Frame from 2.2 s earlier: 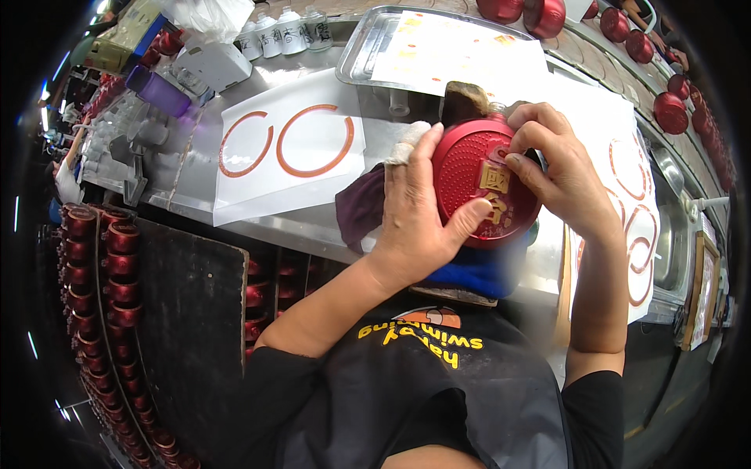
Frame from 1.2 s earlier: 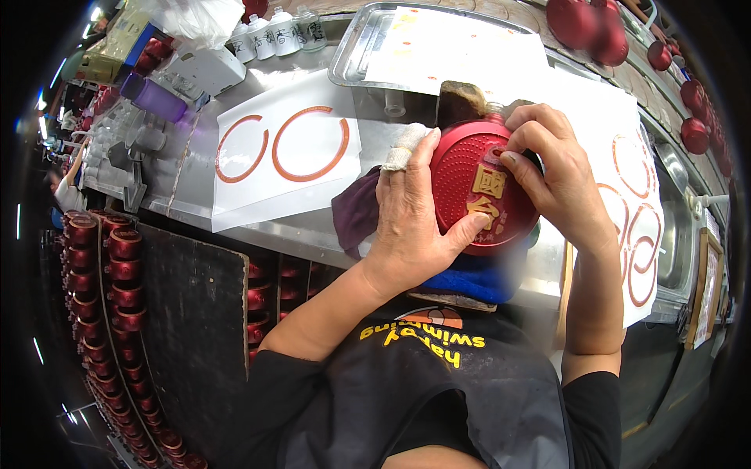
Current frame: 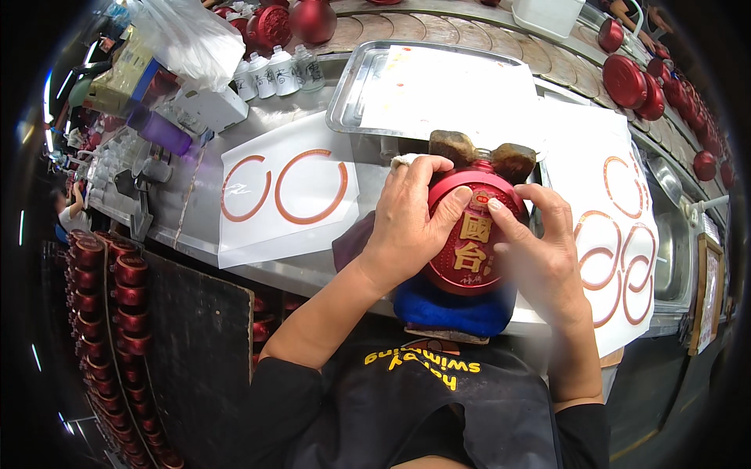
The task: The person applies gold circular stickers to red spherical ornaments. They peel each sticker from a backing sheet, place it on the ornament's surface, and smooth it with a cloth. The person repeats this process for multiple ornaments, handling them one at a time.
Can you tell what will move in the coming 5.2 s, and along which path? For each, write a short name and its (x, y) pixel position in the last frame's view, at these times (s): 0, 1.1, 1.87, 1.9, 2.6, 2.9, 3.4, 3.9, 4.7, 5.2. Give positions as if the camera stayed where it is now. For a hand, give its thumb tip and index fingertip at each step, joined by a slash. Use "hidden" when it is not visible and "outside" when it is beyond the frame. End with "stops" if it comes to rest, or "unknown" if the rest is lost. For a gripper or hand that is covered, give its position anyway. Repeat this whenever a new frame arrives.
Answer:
gold ring sticker: (245, 188) (245, 188) (245, 188) (245, 188) (245, 188) (244, 189) (235, 192) (499, 151) (629, 218) (621, 172)
green plastic scraper: hidden (515, 224) (481, 312) (487, 308) (589, 231) (587, 227) (591, 232) (596, 169) (654, 220) (640, 217)
left hand: (466, 193)/(446, 165) (471, 310)/(490, 279) (455, 317)/(471, 270) (458, 327)/(478, 284) (227, 183)/(219, 186) (232, 172)/(235, 177) (216, 168)/(213, 171) (522, 124)/(525, 131) (632, 221)/(623, 221) (624, 169)/(610, 171)
right hand: (504, 245)/(497, 208) (508, 218)/(516, 207) (498, 309)/(497, 301) (506, 309)/(504, 300) (603, 219)/(590, 195) (603, 213)/(590, 190) (604, 216)/(591, 193) (601, 176)/(570, 83) (662, 229)/(653, 190) (635, 172)/(628, 175)

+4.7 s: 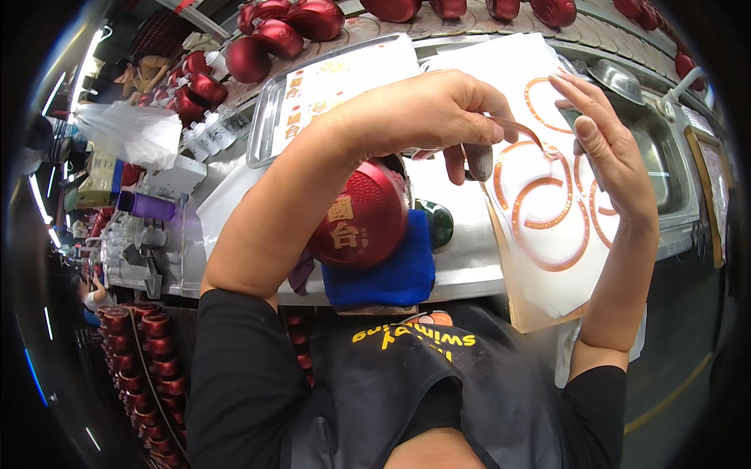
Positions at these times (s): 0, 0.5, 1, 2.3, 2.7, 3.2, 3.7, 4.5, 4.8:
gold ring sticker: (522, 131) (510, 87) (494, 98) (337, 170) stops
green plastic scraper: (573, 121) (555, 126) hidden hidden hidden hidden hidden hidden hidden
left hand: (510, 133)/(517, 139) (488, 82)/(489, 93) (358, 71)/(362, 72) (318, 174)/(311, 180) (318, 178)/(311, 185) (322, 176)/(312, 185) (321, 176)/(312, 187) (321, 177)/(312, 185) (322, 183)/(315, 188)
right hand: (583, 125)/(560, 88) (521, 79)/(522, 87) (496, 78)/(500, 72) (395, 156)/(375, 134) (387, 195)/(369, 162) (382, 196)/(363, 163) (405, 197)/(361, 163) (377, 192)/(364, 157) (379, 190)/(362, 155)

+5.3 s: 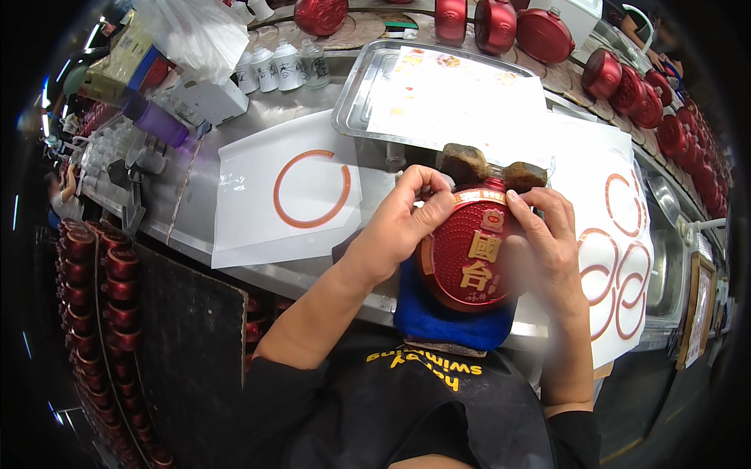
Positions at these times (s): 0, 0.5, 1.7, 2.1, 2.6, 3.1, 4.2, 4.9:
gold ring sticker: (479, 196) (476, 195) (455, 207) (455, 207) (453, 207) (455, 206) (504, 203) (511, 207)
left hand: (451, 197)/(446, 189) (454, 205)/(442, 194) (441, 255)/(424, 202) (437, 247)/(429, 195) (444, 264)/(431, 197) (443, 256)/(432, 192) (483, 256)/(492, 195) (494, 249)/(507, 196)
right hand: (507, 234)/(511, 195) (508, 233)/(510, 195) (492, 230)/(480, 190) (492, 227)/(480, 188) (493, 226)/(479, 188) (491, 228)/(482, 188) (514, 246)/(518, 207) (514, 249)/(518, 209)

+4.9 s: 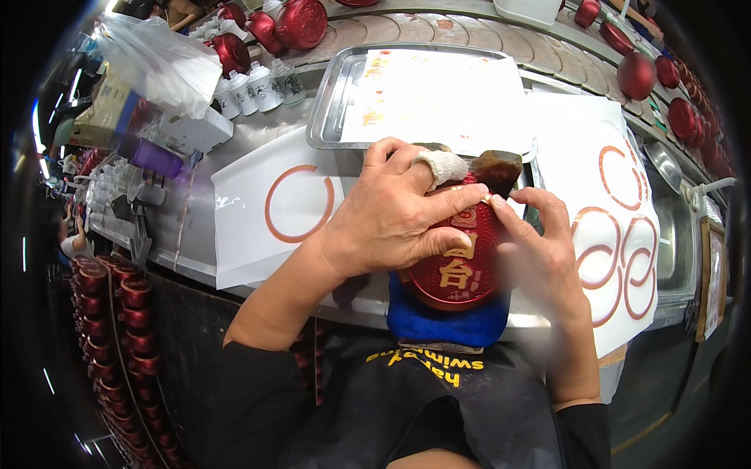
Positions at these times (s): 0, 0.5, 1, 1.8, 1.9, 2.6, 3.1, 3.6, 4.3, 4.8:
gold ring sticker: (487, 198) (497, 206) (509, 220) (513, 230) (512, 230) (510, 242) (509, 238) (512, 259) (508, 245) (460, 209)
left hand: (471, 245)/(480, 188) (485, 246)/(489, 193) (491, 256)/(498, 200) (490, 259)/(499, 199) (491, 261)/(501, 200) (488, 277)/(506, 213) (490, 268)/(507, 208) (497, 291)/(524, 233) (493, 270)/(506, 223) (495, 315)/(505, 273)
right hand: (499, 241)/(496, 199) (507, 258)/(511, 213) (522, 253)/(522, 234) (524, 283)/(525, 284) (521, 283)/(521, 287) (512, 290)/(508, 289) (513, 289)/(507, 290) (504, 294)/(499, 289) (499, 312)/(502, 294) (497, 332)/(500, 311)

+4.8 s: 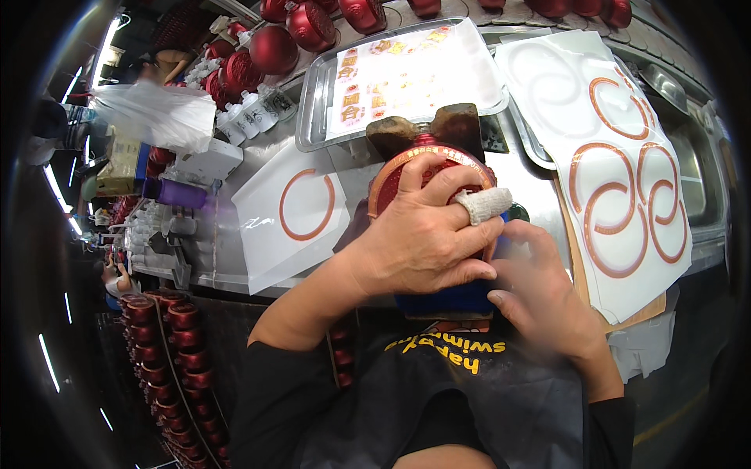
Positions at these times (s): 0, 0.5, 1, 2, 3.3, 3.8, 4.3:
gold ring sticker: (432, 174) (431, 191) (431, 198) (432, 205) stops
left hand: (490, 274)/(493, 227) (489, 292)/(474, 273) (464, 265)/(462, 256) (452, 267)/(455, 266) (420, 266)/(403, 268) (423, 263)/(400, 267) (420, 269)/(396, 268)
right hand: (501, 293)/(499, 270) (514, 245)/(494, 198) (512, 251)/(494, 202) (516, 245)/(493, 200) (511, 276)/(481, 242) stops

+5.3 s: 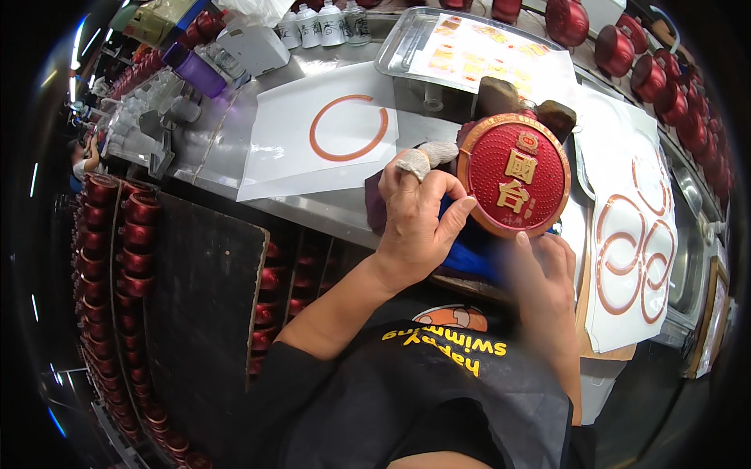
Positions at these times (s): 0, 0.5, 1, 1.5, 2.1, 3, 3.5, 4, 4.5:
left hand: (473, 203)/(458, 194) (454, 175)/(449, 154) (466, 192)/(455, 158) (470, 184)/(456, 151) (470, 156)/(467, 136) (491, 224)/(449, 143) (503, 231)/(449, 140) (502, 231)/(449, 140) (498, 280)/(482, 194)

